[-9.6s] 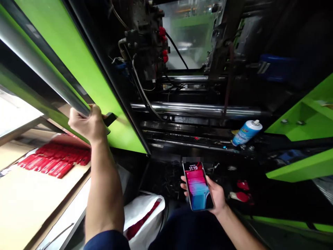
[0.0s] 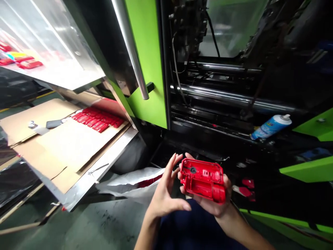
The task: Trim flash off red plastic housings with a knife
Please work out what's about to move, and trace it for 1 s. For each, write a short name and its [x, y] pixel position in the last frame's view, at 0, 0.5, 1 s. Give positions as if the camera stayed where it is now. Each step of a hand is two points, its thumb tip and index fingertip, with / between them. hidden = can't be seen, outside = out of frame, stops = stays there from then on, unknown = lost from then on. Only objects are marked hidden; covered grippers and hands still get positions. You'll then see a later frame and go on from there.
red plastic housing: [203, 179] [190, 189] hidden
left hand: [189, 211]/[174, 155] [191, 215]/[172, 166] unknown
right hand: [224, 173]/[192, 158] [211, 179]/[183, 177] [208, 184]/[169, 171]

